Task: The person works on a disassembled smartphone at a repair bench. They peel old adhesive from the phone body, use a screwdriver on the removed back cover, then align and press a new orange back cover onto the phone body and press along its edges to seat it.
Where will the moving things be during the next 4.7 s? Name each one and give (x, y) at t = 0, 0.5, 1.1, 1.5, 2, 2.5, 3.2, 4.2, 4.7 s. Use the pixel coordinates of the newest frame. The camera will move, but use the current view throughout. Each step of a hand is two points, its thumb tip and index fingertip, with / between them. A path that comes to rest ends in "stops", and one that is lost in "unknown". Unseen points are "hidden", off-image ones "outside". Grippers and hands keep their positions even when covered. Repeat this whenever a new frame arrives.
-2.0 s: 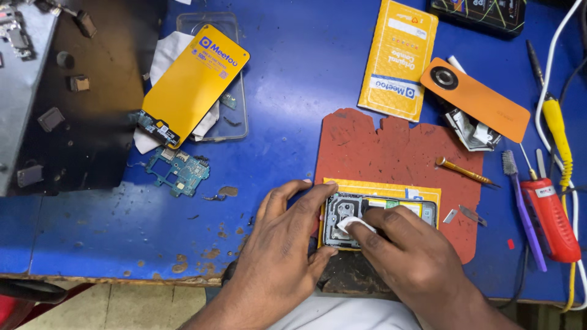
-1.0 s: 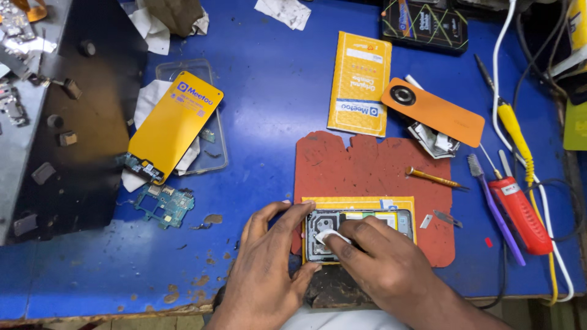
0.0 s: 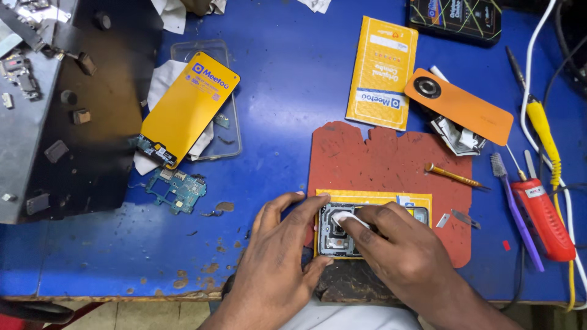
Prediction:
white tissue wad: (345, 217) (351, 223) (488, 190) (503, 200) stops
orange phone back cover with black inner side: (460, 106) (460, 106) (460, 106) (460, 106) (463, 102) (483, 81) (329, 228) (280, 243) outside
red electric screwdriver tool: (544, 217) (544, 217) (544, 217) (544, 217) (544, 217) (544, 217) (544, 217) (440, 232) (395, 238)
left hand: (326, 265)/(320, 197) (326, 264)/(319, 195) (306, 262)/(305, 194) (267, 230)/(278, 228) (266, 228)/(278, 231) (257, 228)/(271, 227) (327, 208)/(335, 163) (281, 217)/(292, 183) (269, 296)/(276, 219)
right hand: (358, 243)/(346, 218) (366, 244)/(354, 224) (511, 191)/(511, 170) (455, 134)/(462, 101) (446, 126)/(445, 89) (492, 85)/(485, 63) (372, 223)/(356, 192) (488, 208)/(523, 177) (389, 248)/(388, 213)

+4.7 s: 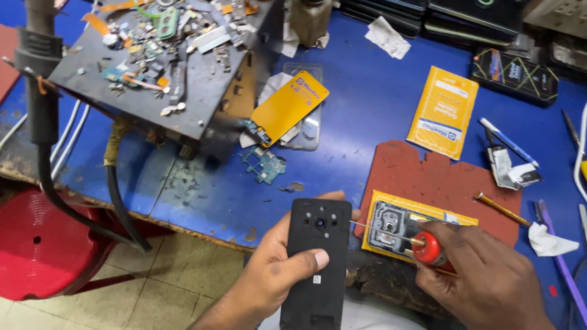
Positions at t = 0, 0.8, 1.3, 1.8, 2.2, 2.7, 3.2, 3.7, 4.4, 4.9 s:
orange phone back cover with black inner side: (316, 268) (313, 276) (313, 278) (314, 278) (313, 279) (314, 276) (315, 272) (311, 263) (316, 253) (321, 250)
red electric screwdriver tool: (433, 250) (431, 261) (425, 262) (422, 268) (421, 271) (425, 274) (420, 285) (417, 294) (429, 297) (369, 287)
left hand: (321, 257)/(334, 202) (320, 266)/(334, 212) (322, 267)/(332, 212) (321, 268)/(331, 210) (320, 270)/(331, 210) (323, 266)/(331, 206) (322, 260)/(330, 202) (318, 251)/(322, 193) (320, 239)/(320, 197) (328, 257)/(337, 228)
right hand: (425, 261)/(430, 225) (421, 272)/(430, 235) (417, 279)/(427, 236) (412, 287)/(423, 242) (413, 291)/(425, 248) (417, 293)/(425, 249) (419, 299)/(418, 257) (421, 303)/(415, 265) (416, 311)/(416, 271) (361, 311)/(354, 268)

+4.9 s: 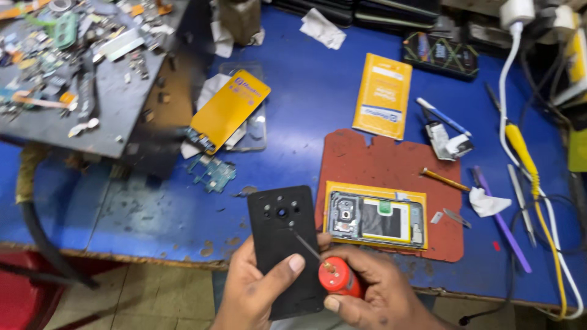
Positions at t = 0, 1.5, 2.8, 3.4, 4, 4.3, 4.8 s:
orange phone back cover with black inner side: (288, 251) (295, 230) (292, 228) (290, 225) (296, 227) stops
red electric screwdriver tool: (340, 279) (390, 253) (391, 263) (390, 268) (388, 265) (388, 268) (388, 272)
left hand: (295, 257)/(301, 226) (300, 242)/(298, 206) (299, 238)/(296, 206) (297, 237)/(295, 202) (302, 237)/(297, 203) stops
right hand: (335, 304)/(324, 262) (385, 273)/(385, 227) (390, 281)/(387, 238) (390, 286)/(386, 241) (387, 281)/(380, 237) (388, 283)/(383, 240) (391, 284)/(380, 240)

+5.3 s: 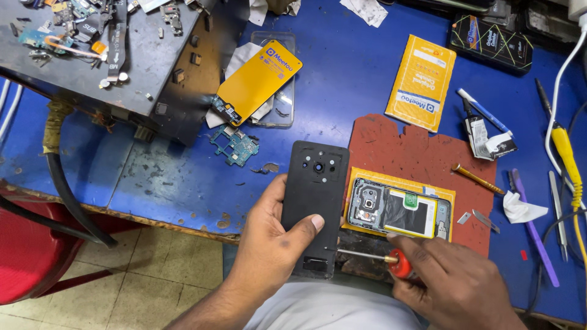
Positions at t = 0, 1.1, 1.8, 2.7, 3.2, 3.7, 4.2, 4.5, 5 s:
red electric screwdriver tool: (403, 265) (398, 265) (399, 269) (399, 268) (400, 270) (399, 271) (398, 272) stops

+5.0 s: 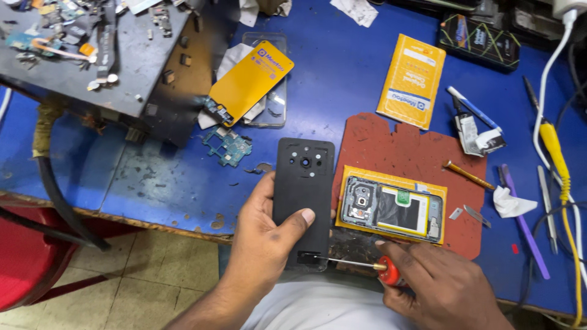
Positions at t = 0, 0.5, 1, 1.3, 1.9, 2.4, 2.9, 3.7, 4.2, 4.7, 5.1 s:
orange phone back cover with black inner side: (302, 204) (302, 203) (301, 201) (296, 197) (277, 184) (273, 179) (278, 182) (260, 198) stops
red electric screwdriver tool: (391, 271) (390, 274) (390, 275) (388, 274) (379, 267) (376, 263) (367, 245) (392, 239) (387, 247) (385, 251) (382, 255)
left hand: (310, 212)/(305, 175) (308, 213)/(302, 172) (309, 212)/(303, 171) (303, 205)/(296, 170) (288, 191)/(273, 159) (273, 182)/(267, 145) (291, 244)/(314, 174) (306, 270)/(289, 163) stops
right hand: (395, 285)/(388, 242) (394, 287)/(388, 245) (392, 285)/(385, 242) (389, 286)/(387, 243) (376, 277)/(376, 234) (362, 282)/(356, 241) (360, 251)/(342, 223) (379, 250)/(388, 214) (379, 260)/(384, 220) (379, 263)/(382, 226) (380, 269)/(380, 227)

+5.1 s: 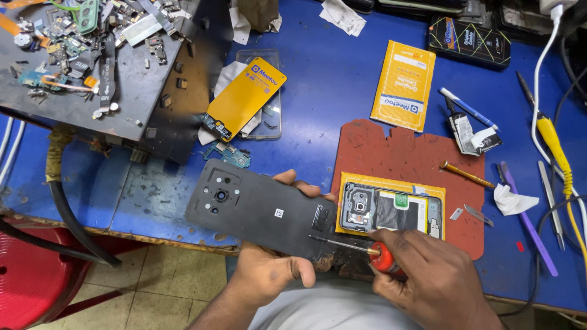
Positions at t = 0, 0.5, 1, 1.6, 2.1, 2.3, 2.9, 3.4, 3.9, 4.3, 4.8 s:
red electric screwdriver tool: (385, 258) (385, 260) (386, 260) (387, 259) (386, 265) (380, 252) (407, 241) (404, 249) (404, 249) (400, 254) (391, 248)
left hand: (306, 281)/(290, 176) (307, 282)/(289, 176) (306, 278)/(286, 174) (305, 274)/(284, 172) (301, 270)/(282, 169) (305, 271)/(283, 167) (317, 274)/(289, 171) (316, 276)/(291, 173) (315, 281)/(292, 174) (312, 278)/(291, 174) (315, 283)/(293, 175)
right hand: (384, 272)/(381, 230) (384, 274)/(379, 231) (388, 274)/(381, 230) (386, 274)/(384, 230) (383, 279)/(378, 232) (377, 268)/(378, 225) (396, 253)/(404, 216) (395, 269)/(403, 225) (397, 265)/(404, 222) (395, 268)/(397, 228) (383, 263)/(388, 221)

